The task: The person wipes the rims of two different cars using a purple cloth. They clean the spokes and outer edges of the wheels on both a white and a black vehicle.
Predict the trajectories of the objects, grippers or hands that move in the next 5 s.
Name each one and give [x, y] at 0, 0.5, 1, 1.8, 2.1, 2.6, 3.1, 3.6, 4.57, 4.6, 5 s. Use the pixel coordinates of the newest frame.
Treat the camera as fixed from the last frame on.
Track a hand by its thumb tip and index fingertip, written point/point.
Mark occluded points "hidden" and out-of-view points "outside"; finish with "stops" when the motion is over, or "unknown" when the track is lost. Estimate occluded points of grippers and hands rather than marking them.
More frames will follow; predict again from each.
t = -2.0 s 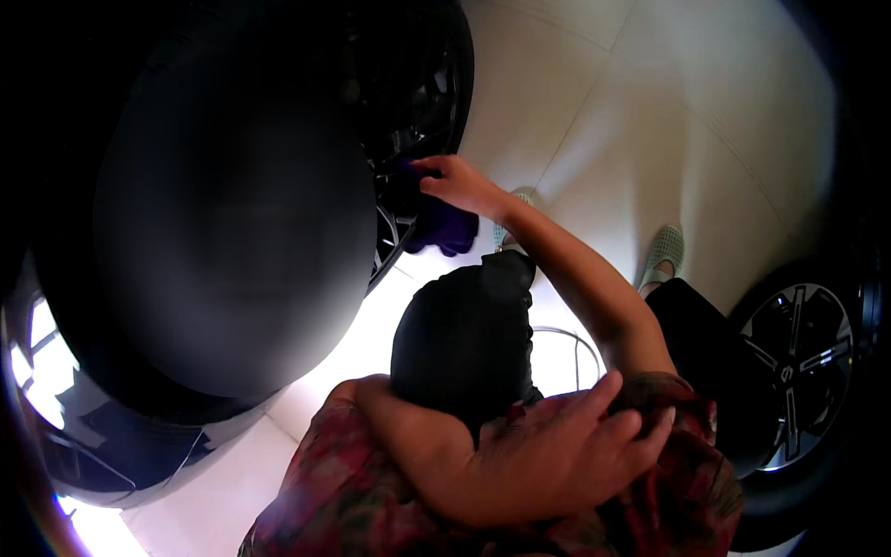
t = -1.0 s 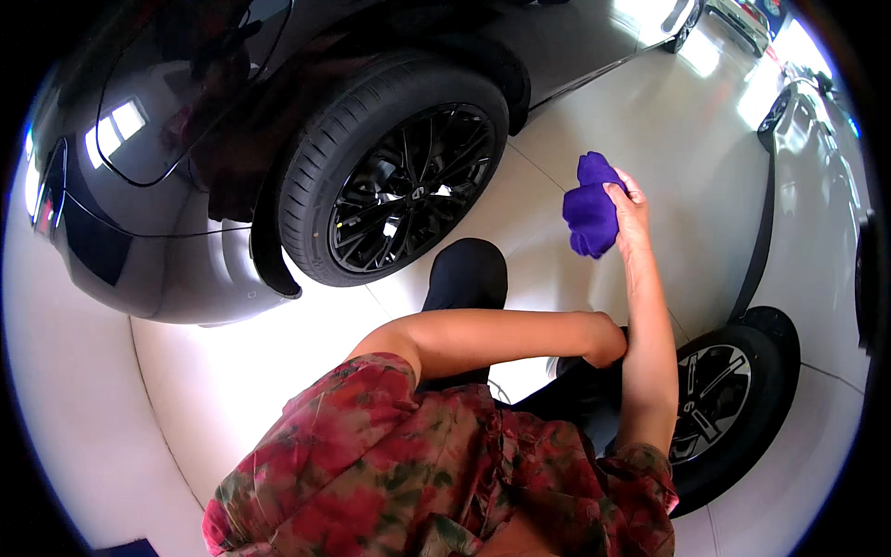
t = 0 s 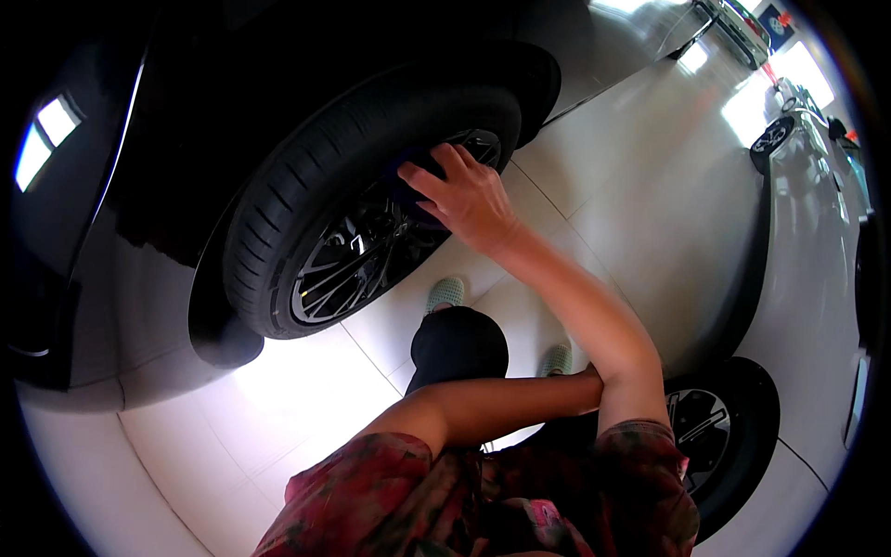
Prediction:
purple cloth: [414, 184] [467, 161] [516, 138] [498, 169] [357, 222] [443, 176] [497, 171] [334, 257] [361, 237] [378, 220] [511, 178]
left hand: [627, 395]/[640, 380] [632, 399]/[649, 386] [637, 412]/[656, 400] [641, 423]/[659, 409] [638, 424]/[656, 413] [625, 443]/[641, 432] [621, 447]/[638, 434] [631, 436]/[648, 420] [588, 461]/[604, 447] [585, 461]/[601, 448] [531, 445]/[542, 428]
right hand: [430, 194]/[411, 166] [454, 159]/[457, 121] [502, 120]/[513, 93] [442, 156]/[450, 123] [357, 227]/[336, 215] [431, 174]/[443, 142] [488, 151]/[495, 125] [315, 292]/[290, 295] [369, 228]/[348, 211] [383, 215]/[364, 190] [501, 161]/[511, 144]

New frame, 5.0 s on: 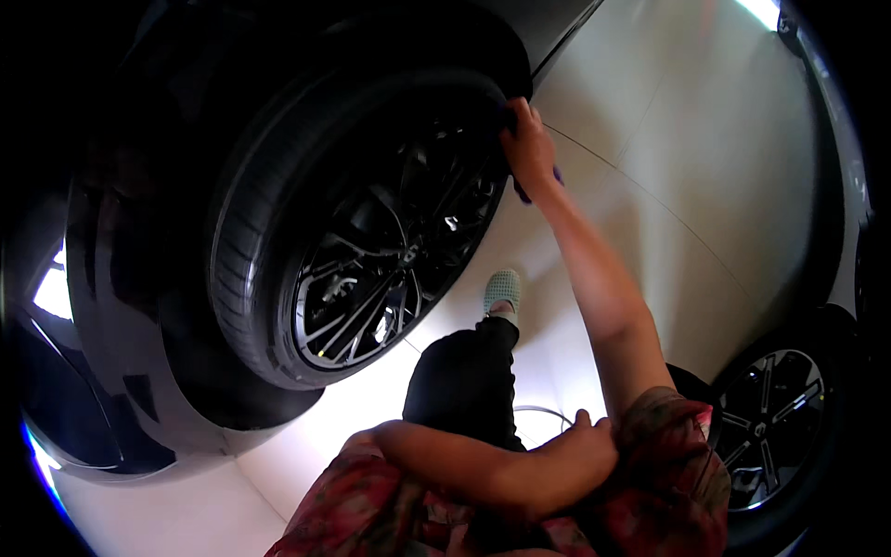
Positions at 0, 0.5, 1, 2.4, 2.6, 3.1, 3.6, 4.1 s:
purple cloth: [522, 146] [440, 113] [474, 145] [450, 293] [456, 264] [475, 246] [457, 260] [444, 298]
left hand: [580, 479]/[600, 452] [603, 418]/[656, 384] [596, 424]/[643, 392] [576, 426]/[617, 398] [588, 424]/[626, 408] [579, 419]/[612, 403] [577, 425]/[619, 418] [609, 424]/[643, 402]
right hand: [504, 130]/[505, 107] [442, 116]/[450, 87] [454, 135]/[478, 114] [464, 258]/[458, 265] [497, 226]/[485, 232] [478, 230]/[482, 234] [475, 239]/[470, 244] [430, 297]/[428, 302]

